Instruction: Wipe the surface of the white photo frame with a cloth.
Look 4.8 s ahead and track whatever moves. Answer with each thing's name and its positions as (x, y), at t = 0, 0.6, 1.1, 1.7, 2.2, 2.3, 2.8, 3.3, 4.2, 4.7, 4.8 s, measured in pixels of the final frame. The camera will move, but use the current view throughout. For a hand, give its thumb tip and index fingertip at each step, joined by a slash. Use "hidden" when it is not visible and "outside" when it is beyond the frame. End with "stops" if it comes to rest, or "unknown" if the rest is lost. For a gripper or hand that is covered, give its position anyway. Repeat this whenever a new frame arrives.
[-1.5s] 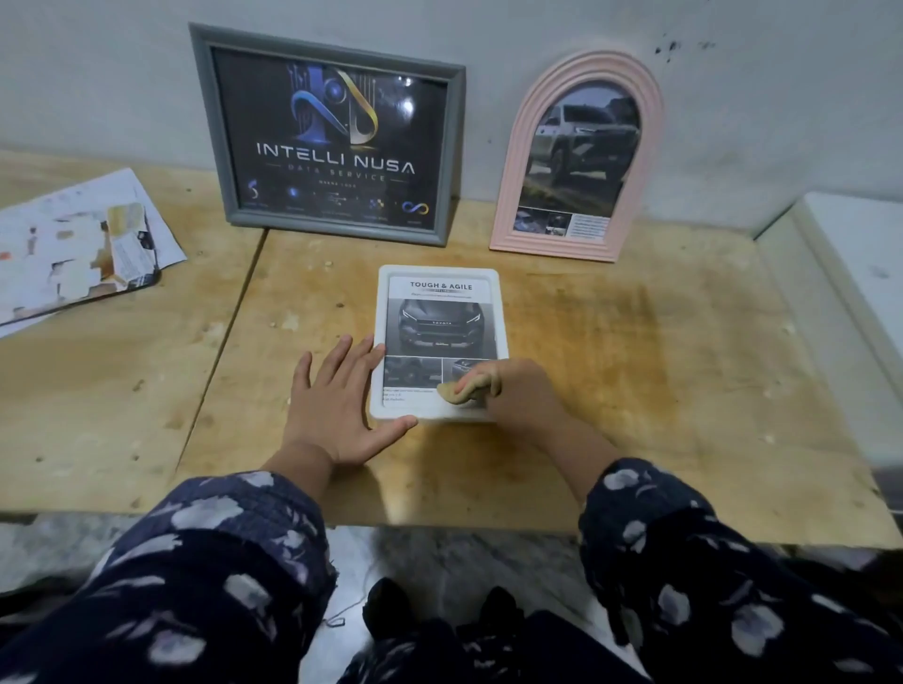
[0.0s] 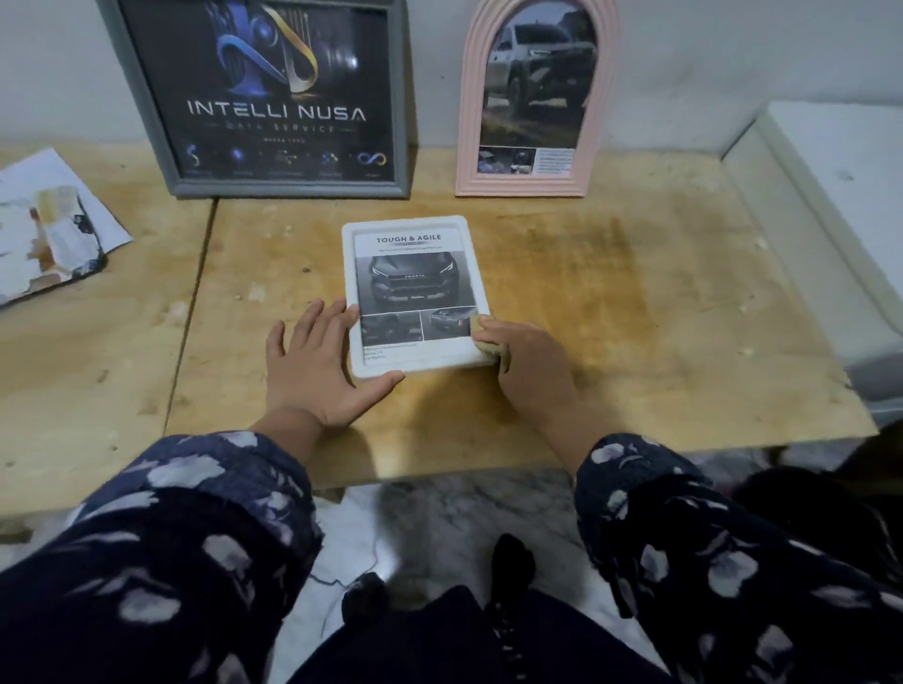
white photo frame: (415, 295) (408, 291) (411, 297) (412, 296) (412, 291) (411, 291) (422, 293) (422, 305) (417, 299) (327, 259) (277, 257)
tan wiping cloth: (487, 340) (479, 360) (417, 372) (376, 385) (433, 384) (445, 372) (461, 213) (360, 236) (466, 225) (384, 156) (323, 144)
left hand: (397, 369)/(352, 303) (391, 351)/(355, 298) (365, 319)/(358, 296) (358, 290)/(364, 292) (360, 294)/(361, 296) (361, 309)/(358, 303) (350, 259)/(331, 253) (364, 258)/(343, 253) (366, 250)/(346, 254) (221, 214)/(251, 234) (142, 216)/(179, 238)
right hand: (512, 346)/(471, 348) (494, 375)/(477, 341) (436, 399)/(405, 361) (395, 412)/(366, 371) (448, 392)/(418, 362) (465, 376)/(430, 351) (457, 221)/(439, 205) (384, 245)/(343, 223) (476, 228)/(458, 212) (360, 170)/(349, 139) (304, 154)/(289, 132)

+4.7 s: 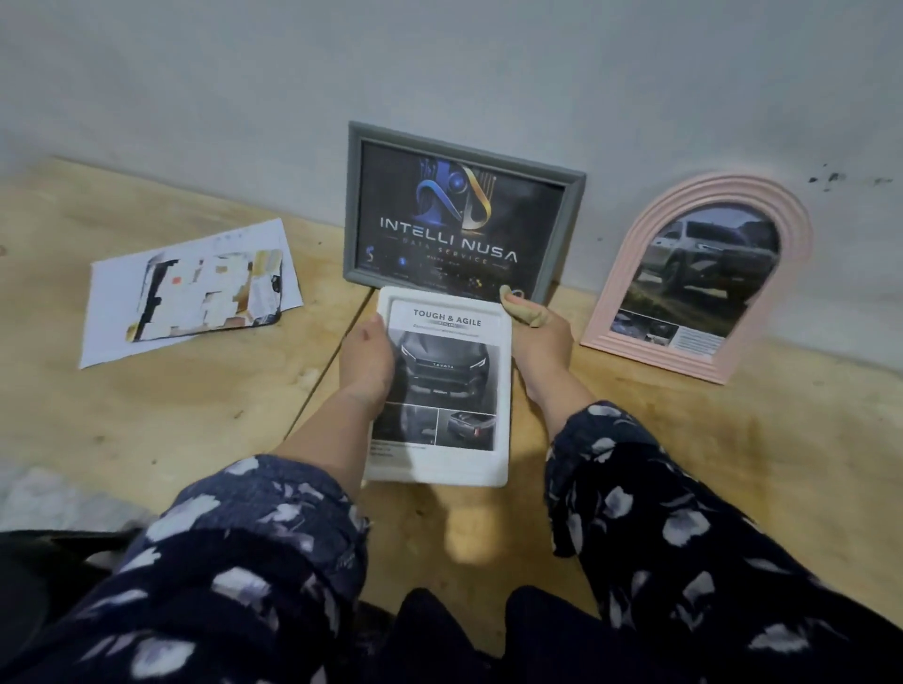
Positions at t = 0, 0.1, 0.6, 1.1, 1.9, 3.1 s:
white photo frame: (440, 385) (401, 371) (176, 325) (156, 302) (443, 313) outside
tan wiping cloth: (523, 307) (474, 286) (277, 305) (296, 375) hidden hidden
left hand: (373, 325)/(388, 348) (317, 314)/(335, 339) (41, 293)/(87, 300) (30, 273)/(50, 286) (381, 240)/(403, 256) (866, 283)/outside
right hand: (498, 312)/(497, 288) (456, 290)/(450, 270) (283, 321)/(242, 310) (301, 351)/(318, 317) (508, 284)/(487, 290) outside

